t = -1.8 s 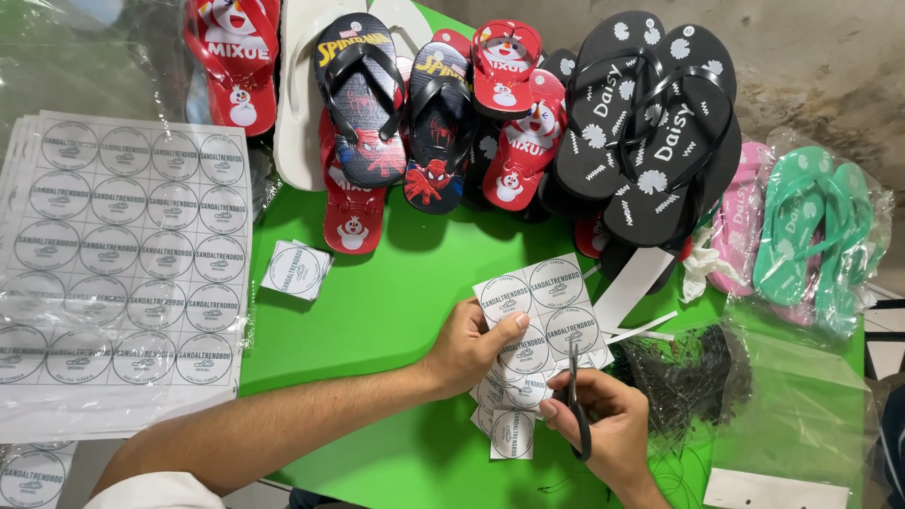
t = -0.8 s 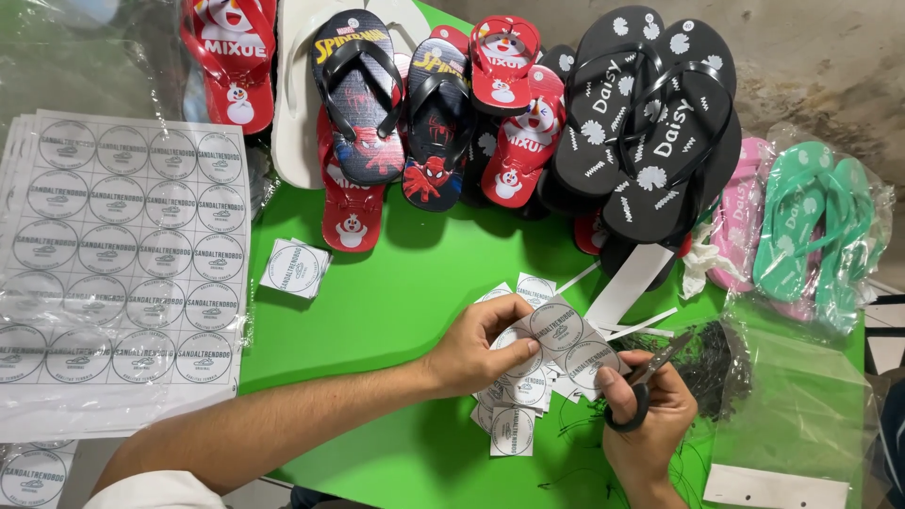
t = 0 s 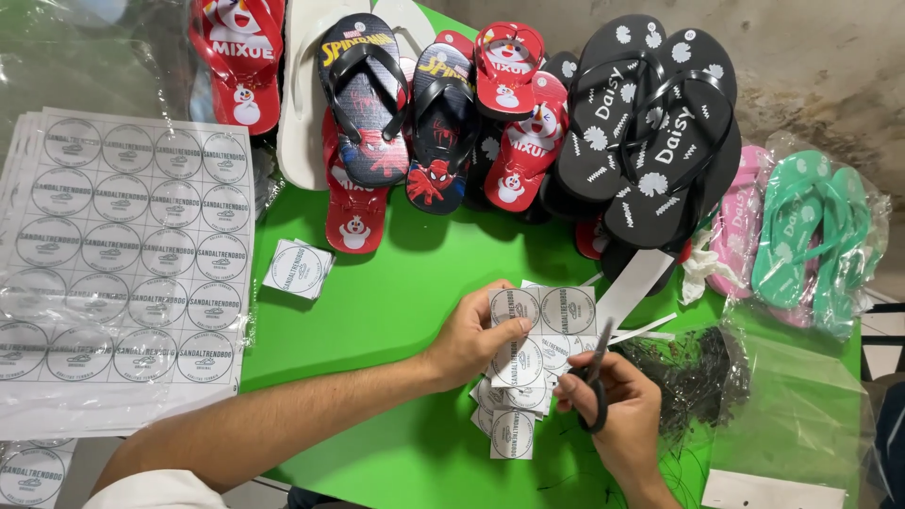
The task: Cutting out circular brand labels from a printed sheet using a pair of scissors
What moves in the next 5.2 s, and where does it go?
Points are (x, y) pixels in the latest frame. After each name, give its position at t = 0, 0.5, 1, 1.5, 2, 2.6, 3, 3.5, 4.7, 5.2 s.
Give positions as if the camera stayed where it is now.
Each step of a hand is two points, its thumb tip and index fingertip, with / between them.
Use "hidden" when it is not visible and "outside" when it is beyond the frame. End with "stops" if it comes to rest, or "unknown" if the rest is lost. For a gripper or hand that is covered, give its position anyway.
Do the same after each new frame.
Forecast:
black-handled scissors: (594, 379) (567, 405) stops
small sheet of round printed labels: (534, 327) (539, 331) (537, 334) (537, 335) (537, 336) (538, 339) stops
left hand: (529, 323)/(521, 318) (544, 339)/(524, 316) (542, 345)/(522, 318) (542, 348)/(523, 317) (543, 348)/(522, 319) (544, 351)/(522, 323) (545, 351)/(523, 323) (545, 353)/(524, 325) (538, 346)/(519, 321) (538, 348)/(518, 323)
right hand: (561, 382)/(568, 365) (535, 405)/(543, 396) (535, 406)/(540, 397) (538, 406)/(547, 405) (535, 408)/(541, 400) (537, 407)/(544, 403) (535, 411)/(545, 404) (536, 410)/(544, 401) (533, 413)/(539, 403) (534, 412)/(538, 397)

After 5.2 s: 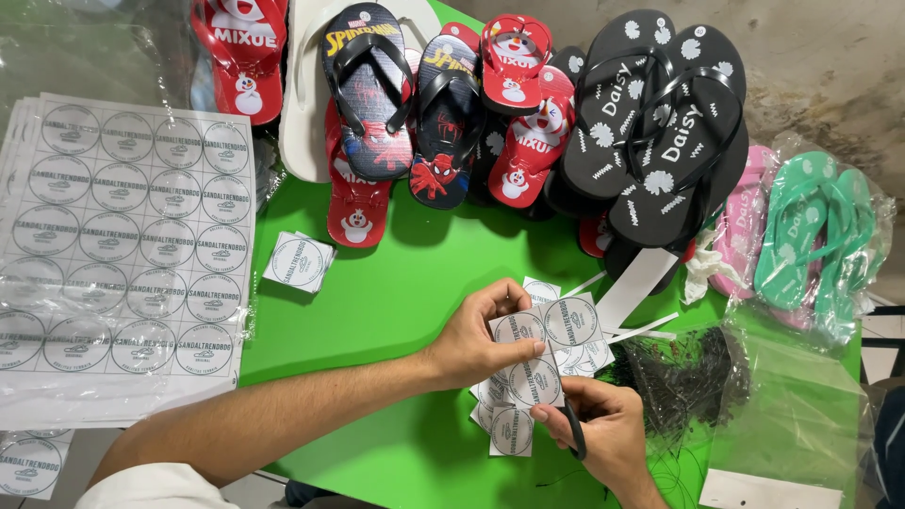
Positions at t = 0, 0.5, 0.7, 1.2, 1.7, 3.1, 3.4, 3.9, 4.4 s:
small sheet of round printed labels: (539, 344) (540, 347) (540, 348) (540, 350) (541, 349) (540, 356) stops
left hand: (541, 345)/(521, 320) (543, 349)/(526, 323) (544, 349)/(526, 323) (538, 336)/(530, 323) (540, 335)/(528, 337) (538, 336)/(524, 336) (540, 340)/(525, 342) stops

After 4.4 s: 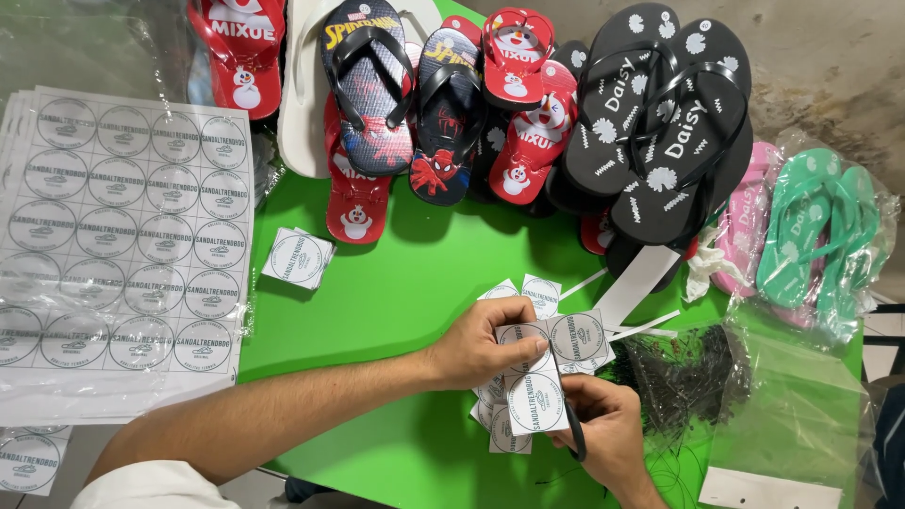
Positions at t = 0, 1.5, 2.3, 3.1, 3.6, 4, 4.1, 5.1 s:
small sheet of round printed labels: (543, 361) (545, 369) (546, 372) (547, 375) (543, 377) (543, 380) stops
left hand: (543, 343)/(524, 345) (547, 349)/(526, 351) (549, 353)/(528, 353) (550, 357)/(530, 357) stops

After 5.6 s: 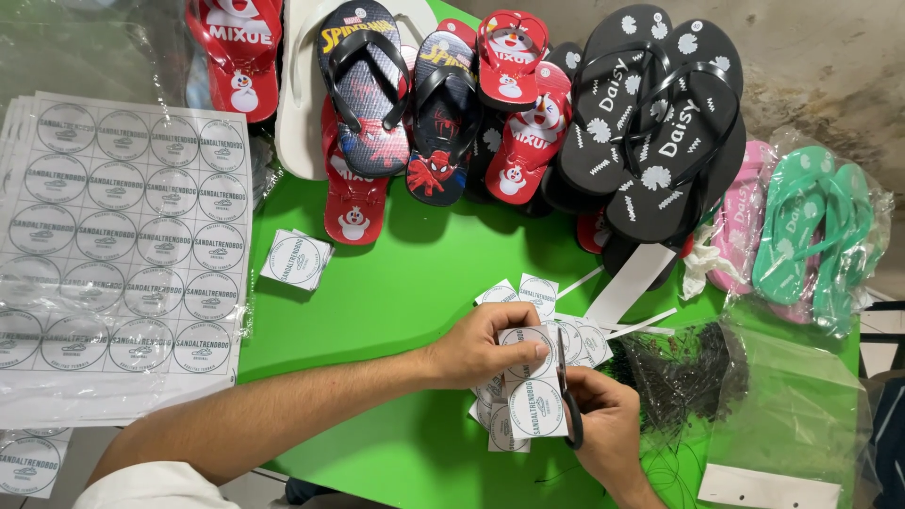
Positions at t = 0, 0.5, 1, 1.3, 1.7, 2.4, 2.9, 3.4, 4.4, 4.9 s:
black-handled scissors: (567, 392) (616, 372) (572, 387) (559, 393) stops
small sheet of round printed labels: (532, 380) (537, 332) (536, 303) (537, 304) (541, 313) (541, 312) (542, 316) (541, 317) (545, 325) (544, 327)
left hand: (545, 348)/(532, 352) (532, 330)/(529, 303) (536, 314)/(518, 300) (537, 323)/(521, 305) (540, 330)/(524, 314) (541, 329)/(521, 312) (543, 334)/(521, 311) (544, 337)/(520, 313) (546, 342)/(524, 316) (547, 345)/(526, 317)
right hand: (539, 399)/(541, 373) (596, 367)/(592, 361) (541, 392)/(543, 380) (531, 400)/(536, 392) (529, 399)/(535, 392) (531, 396)/(538, 397) stops

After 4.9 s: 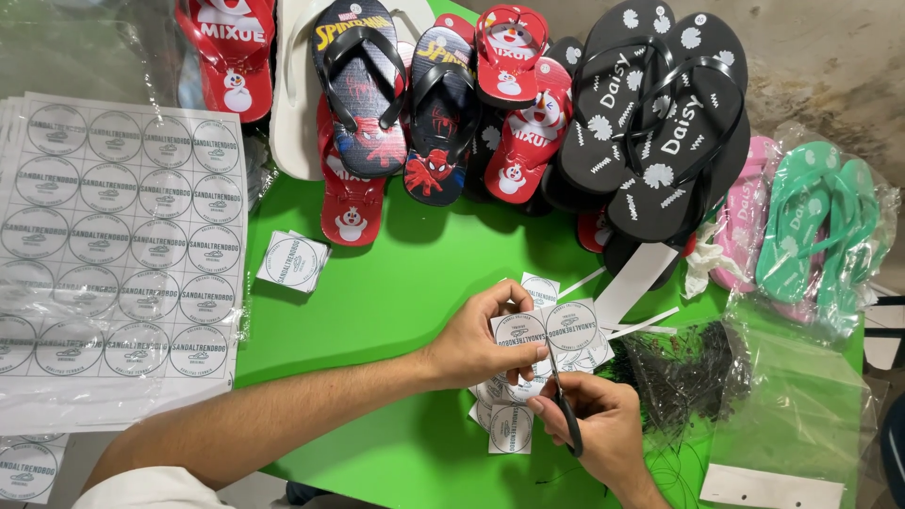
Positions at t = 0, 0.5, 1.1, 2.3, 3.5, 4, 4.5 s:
small sheet of round printed labels: (544, 329) (549, 337) (547, 336) (548, 341) (550, 348) stops
left hand: (548, 348)/(526, 320) (548, 354)/(530, 324) (550, 356)/(530, 326) (546, 340)/(524, 343) (548, 348)/(526, 350) stops

